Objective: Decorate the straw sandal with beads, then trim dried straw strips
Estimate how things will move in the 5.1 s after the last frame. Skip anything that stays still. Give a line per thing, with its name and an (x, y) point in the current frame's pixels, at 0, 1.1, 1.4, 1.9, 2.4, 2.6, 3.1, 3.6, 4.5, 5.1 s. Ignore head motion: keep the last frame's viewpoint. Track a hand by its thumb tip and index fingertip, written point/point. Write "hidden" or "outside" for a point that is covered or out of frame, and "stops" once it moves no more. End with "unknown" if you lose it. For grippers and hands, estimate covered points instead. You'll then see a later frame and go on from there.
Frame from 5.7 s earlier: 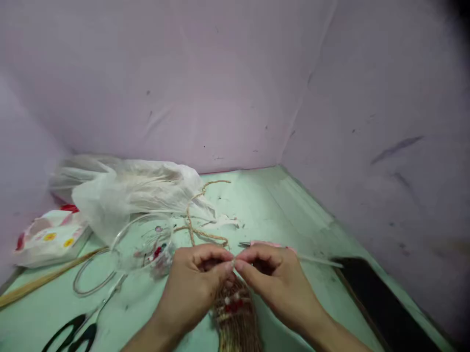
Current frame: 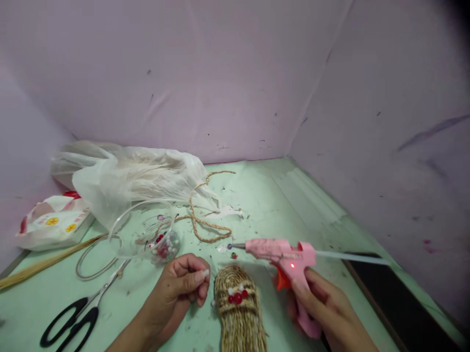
woven straw sandal: (240, 315) (252, 322) (246, 323) (250, 326) (217, 323) (226, 315) (238, 328) (237, 330) stops
white pearl bead: (207, 273) (215, 271) (216, 289) (231, 287) (220, 283) (225, 286) (227, 294) (230, 297) (233, 296) (235, 296)
left hand: (208, 274)/(204, 276) (217, 272)/(206, 271) (214, 293)/(206, 297) (227, 293)/(232, 293) (212, 285)/(219, 292) (219, 286)/(226, 295) (221, 293)/(228, 304) (222, 296)/(230, 307) (225, 296)/(234, 307) (229, 301)/(232, 296)

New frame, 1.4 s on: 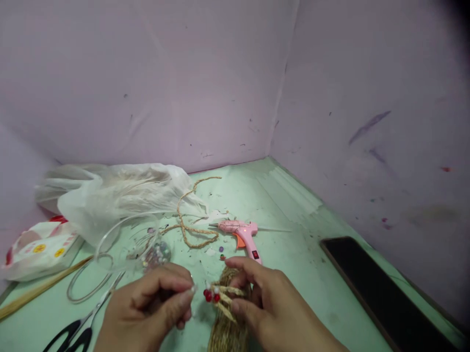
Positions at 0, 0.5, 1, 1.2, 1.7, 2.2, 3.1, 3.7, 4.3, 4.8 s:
woven straw sandal: (228, 318) (231, 319) (203, 321) (212, 313) (226, 324) (227, 326) (229, 326) (230, 327) (228, 328) (227, 334)
white pearl bead: (193, 288) (208, 285) (202, 283) (208, 285) (211, 293) (215, 296) (218, 295) (220, 294) (220, 295) (219, 299)
left hand: (193, 293)/(186, 297) (207, 291)/(211, 290) (195, 286)/(201, 293) (202, 287)/(209, 294) (205, 294)/(211, 303) (207, 297)/(215, 306) (210, 297)/(219, 305) (214, 300)/(217, 296) (214, 301)/(224, 296) (215, 305)/(222, 301)
right hand: (238, 308)/(222, 268) (233, 304)/(224, 269) (215, 331)/(228, 296) (217, 326)/(228, 295) (233, 314)/(231, 298) (233, 307)/(233, 300) (233, 305)/(233, 302) (230, 300)/(232, 304) (224, 287)/(224, 288) (210, 294)/(225, 290)

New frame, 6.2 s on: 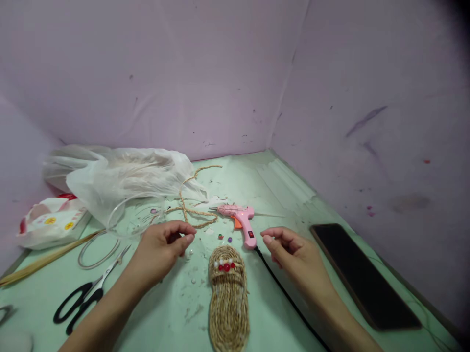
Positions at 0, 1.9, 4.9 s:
pink hot glue gun: (241, 215) (241, 215) (286, 241)
white pearl bead: hidden (218, 331) (206, 282)
left hand: (194, 240)/(194, 241) (215, 329)/(213, 334) (205, 284)/(204, 295)
right hand: (264, 236)/(260, 238) (236, 294)/(231, 281) (274, 255)/(273, 267)

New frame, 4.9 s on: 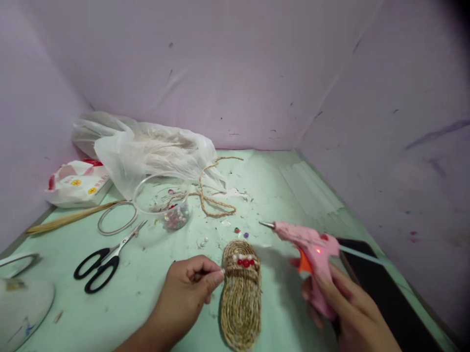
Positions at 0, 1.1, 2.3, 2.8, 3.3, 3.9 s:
pink hot glue gun: (313, 248) (273, 220) stops
woven straw sandal: (241, 291) (251, 285) (250, 285) (247, 289) stops
white pearl bead: (222, 272) (234, 267) stops
white pearl bead: hidden hidden (216, 237) hidden hidden (242, 281)
left hand: (222, 274)/(219, 284) (232, 265)/(227, 279) (193, 227)/(192, 230) (198, 237)/(200, 243) unknown
right hand: (302, 261)/(296, 272) (256, 274)/(244, 239) (255, 276)/(251, 240) (298, 238)/(294, 232) (299, 240)/(293, 234) (256, 295)/(242, 289)

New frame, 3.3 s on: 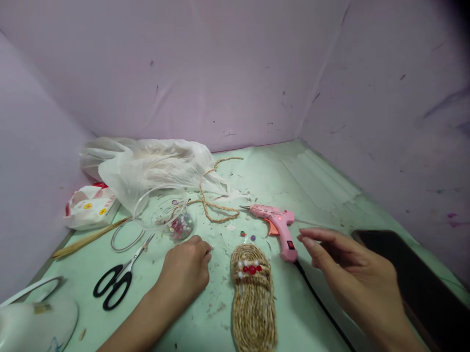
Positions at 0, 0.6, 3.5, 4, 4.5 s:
pink hot glue gun: (279, 220) (279, 220) hidden hidden (353, 292)
white pearl bead: hidden (244, 293) (229, 277) (231, 280) (233, 279)
right hand: (307, 240)/(301, 234) (257, 309)/(241, 303) unknown

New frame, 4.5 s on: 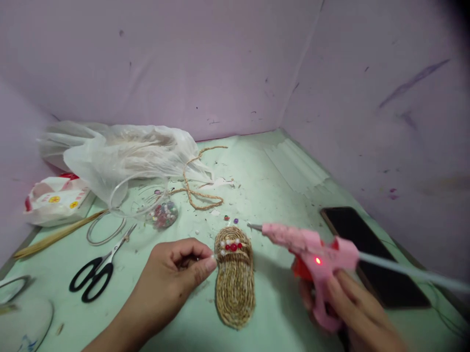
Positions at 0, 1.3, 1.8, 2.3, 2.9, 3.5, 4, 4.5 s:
pink hot glue gun: (316, 256) (268, 204) stops
white pearl bead: (214, 257) (225, 262) (229, 281) (236, 284) (242, 263) (238, 265) stops
left hand: (215, 259)/(211, 267) (220, 264)/(222, 271) (219, 291)/(223, 290) unknown
right hand: (316, 257)/(306, 282) (249, 260)/(240, 259) (235, 292)/(228, 286) (236, 286)/(233, 290) (248, 272)/(238, 261) (244, 275)/(235, 266) (245, 274)/(236, 263) (244, 276)/(238, 267)

